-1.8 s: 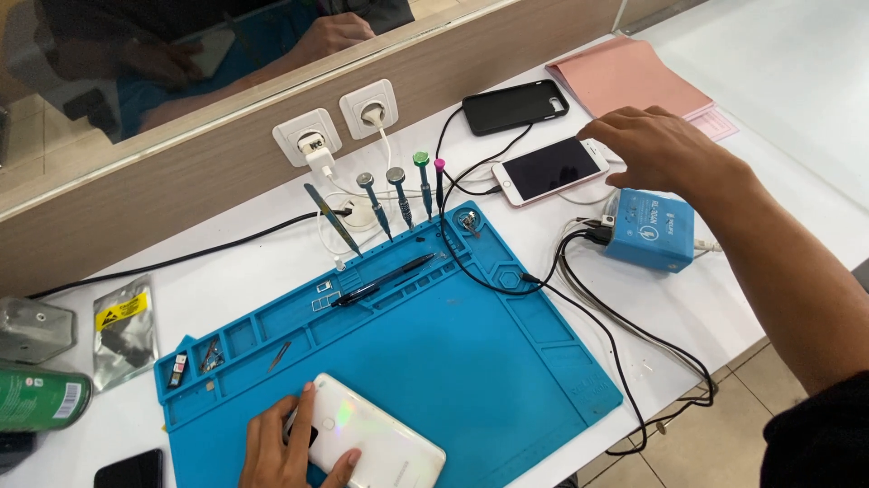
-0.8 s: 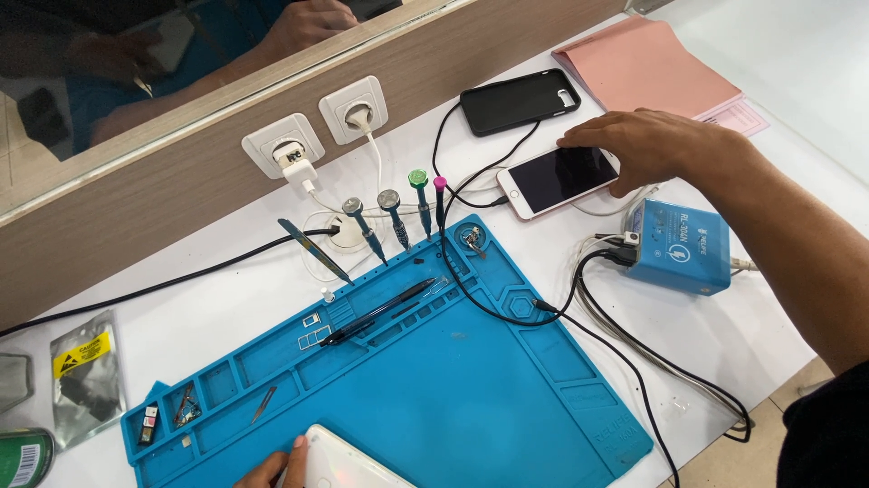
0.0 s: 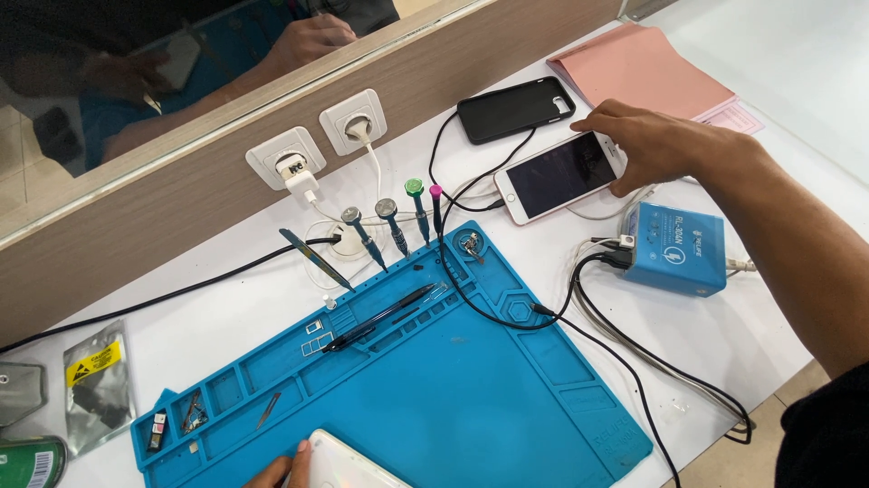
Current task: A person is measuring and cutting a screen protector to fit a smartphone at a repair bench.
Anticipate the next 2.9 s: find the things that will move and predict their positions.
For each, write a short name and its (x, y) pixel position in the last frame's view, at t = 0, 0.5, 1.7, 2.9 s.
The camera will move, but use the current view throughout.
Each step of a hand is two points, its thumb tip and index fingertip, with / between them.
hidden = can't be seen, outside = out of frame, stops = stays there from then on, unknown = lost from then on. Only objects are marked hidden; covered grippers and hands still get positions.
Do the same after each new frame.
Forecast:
left hand: (366, 71)/(371, 41) (350, 75)/(356, 54) (352, 80)/(357, 56) outside/(316, 442)
right hand: (611, 194)/(575, 127) (631, 189)/(595, 115) (626, 195)/(599, 118) (617, 208)/(600, 138)

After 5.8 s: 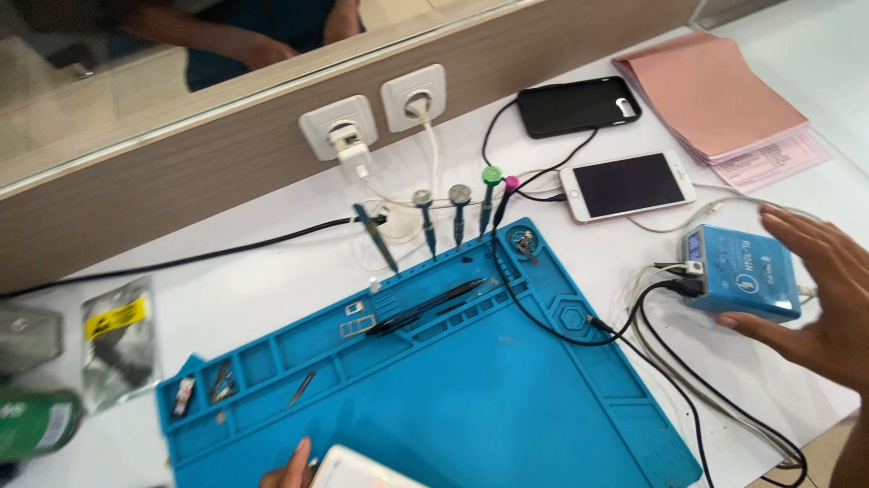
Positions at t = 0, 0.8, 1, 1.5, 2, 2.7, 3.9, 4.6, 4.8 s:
white Samsung smartphone: (361, 474) outside outside outside outside outside outside outside outside
left hand: (327, 479)/(303, 441) outside outside outside/(274, 433) outside/(271, 410) outside/(254, 444) outside outside outside
right hand: (726, 327)/(765, 218) outside outside (653, 461)/(669, 369) (696, 299)/(735, 237) (682, 312)/(725, 246) (678, 312)/(714, 243) (680, 311)/(713, 252) (679, 303)/(716, 248)

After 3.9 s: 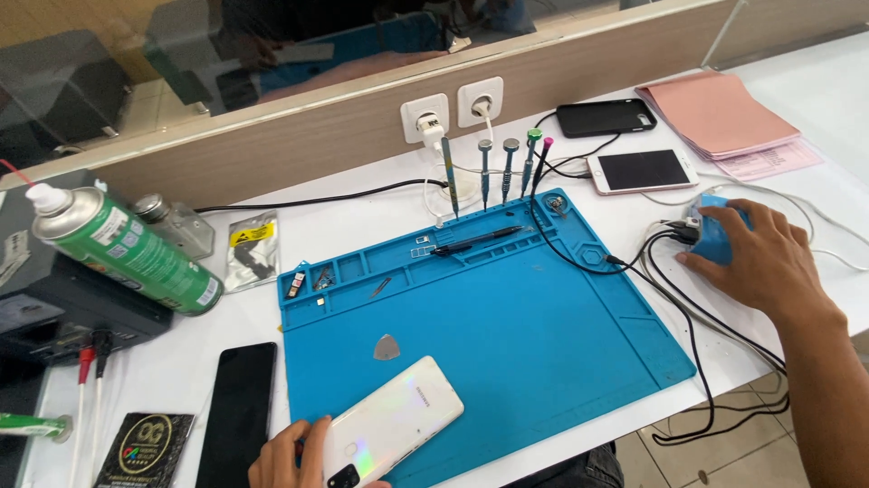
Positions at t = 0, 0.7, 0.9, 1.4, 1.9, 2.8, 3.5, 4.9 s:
white Samsung smartphone: (387, 426) (397, 431) (400, 424) (400, 429) (459, 413) (487, 401) stops
triangular metal opening pick: (387, 348) (387, 348) (387, 348) (387, 348) (387, 348) (394, 350) (391, 335) (362, 303)
left hand: (386, 472)/(324, 419) (334, 431)/(328, 457) (334, 441)/(329, 426) (399, 477)/(336, 428) (447, 449)/(412, 375) (400, 366)/(383, 339) (412, 357)/(399, 341) (356, 353)/(346, 316)
right hand: (681, 260)/(710, 209) (682, 258)/(709, 215) (683, 258)/(714, 216) (546, 399)/(552, 335) (485, 445)/(475, 364) (513, 439)/(506, 362) stops

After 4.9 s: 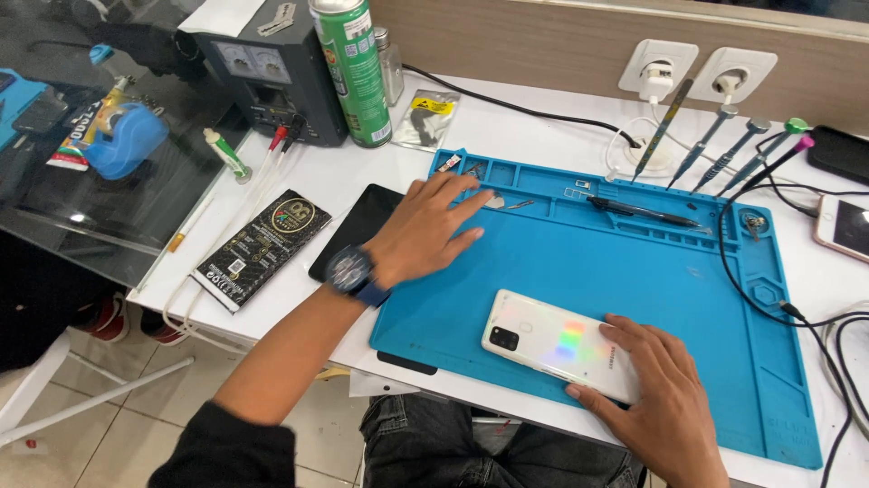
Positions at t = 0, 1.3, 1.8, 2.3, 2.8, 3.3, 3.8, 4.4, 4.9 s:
white Samsung smartphone: (561, 346) (561, 346) (561, 346) (583, 347) (558, 279) (553, 290) (549, 294) (542, 280) (540, 271)
thin black screen protector sheet: hidden hidden hidden (731, 435) (677, 388) (659, 386) (698, 437) (640, 410) (593, 375)

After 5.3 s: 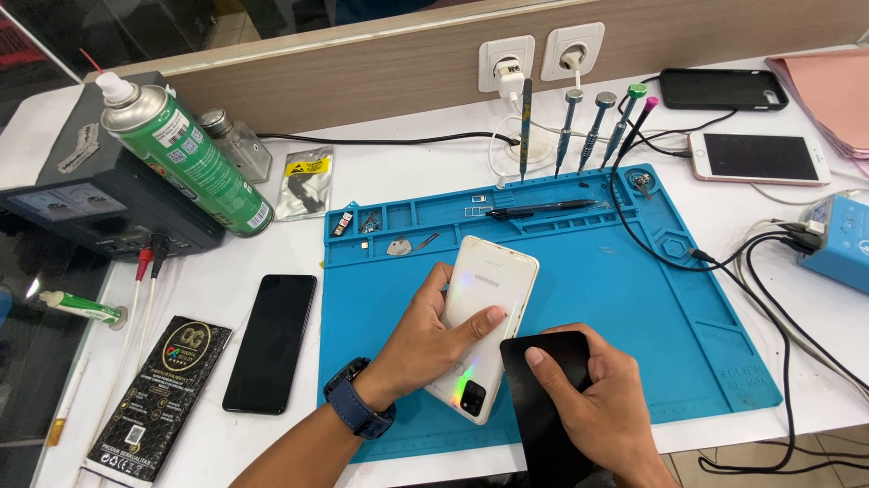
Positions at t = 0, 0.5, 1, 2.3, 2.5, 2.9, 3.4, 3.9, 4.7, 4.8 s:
white Samsung smartphone: (479, 328) (477, 333) (462, 334) (452, 353) (452, 351) (450, 356) (456, 359) (452, 351) (452, 318) (453, 319)
thin black screen protector sheet: (551, 407) (629, 282) (584, 286) (585, 297) (586, 296) (586, 294) (588, 290) (595, 296) (560, 292) (560, 292)
left hand: (498, 313)/(483, 286) (486, 308)/(489, 257) (468, 291)/(481, 260) (470, 303)/(493, 283) (471, 301)/(496, 280) (469, 302)/(493, 278) (457, 318)/(502, 292) (456, 291)/(505, 294) (457, 305)/(490, 275) (459, 307)/(492, 275)
right hand: (534, 350)/(537, 353) (625, 270)/(630, 250) (540, 264)/(544, 253) (515, 289)/(533, 264) (515, 288)/(535, 263) (515, 285)/(536, 258) (534, 273)/(561, 260) (530, 288)/(573, 273) (532, 293)/(530, 281) (533, 293)/(526, 281)

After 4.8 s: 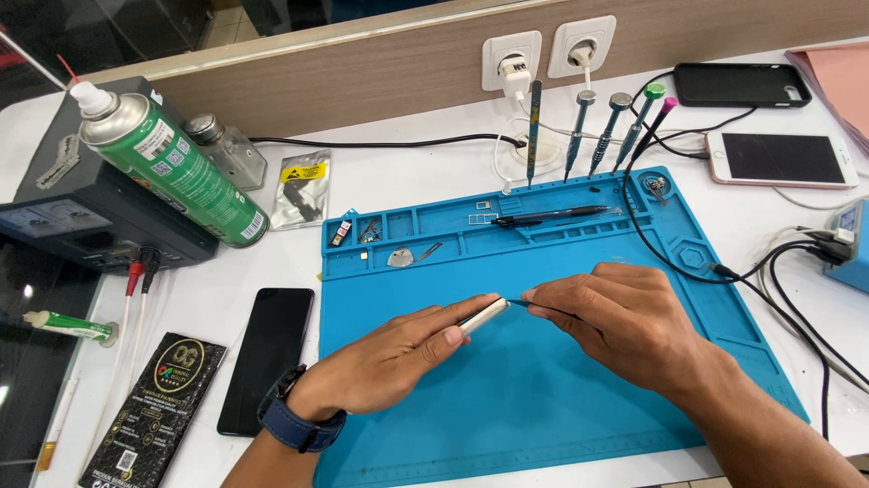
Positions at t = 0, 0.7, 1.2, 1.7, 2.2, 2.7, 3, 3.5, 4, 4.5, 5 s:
white Samsung smartphone: (454, 335) (452, 331) (451, 331) (452, 331) (454, 332) (469, 370) (459, 359) (459, 343) (455, 342) (455, 340) (438, 350)
thin black screen protector sheet: (568, 313) (560, 309) (559, 312) (559, 313) (558, 314) (567, 341) (571, 322) (583, 327) (580, 320) (580, 323) (578, 284)
left hand: (459, 330)/(495, 292) (458, 328)/(494, 289) (457, 328)/(494, 289) (458, 327)/(494, 287) (459, 331)/(497, 292) (485, 376)/(528, 346) (474, 357)/(517, 327) (464, 338)/(500, 307) (462, 335)/(496, 305) (460, 336)/(497, 303) (463, 307)/(458, 337)
right hand: (539, 314)/(531, 301) (536, 312)/(531, 300) (537, 316)/(531, 305) (537, 315)/(531, 305) (550, 312)/(529, 306) (547, 333)/(531, 334) (544, 326)/(544, 318) (541, 324)/(545, 321) (537, 324)/(540, 318) (535, 327)/(539, 320) (534, 285)/(536, 227)

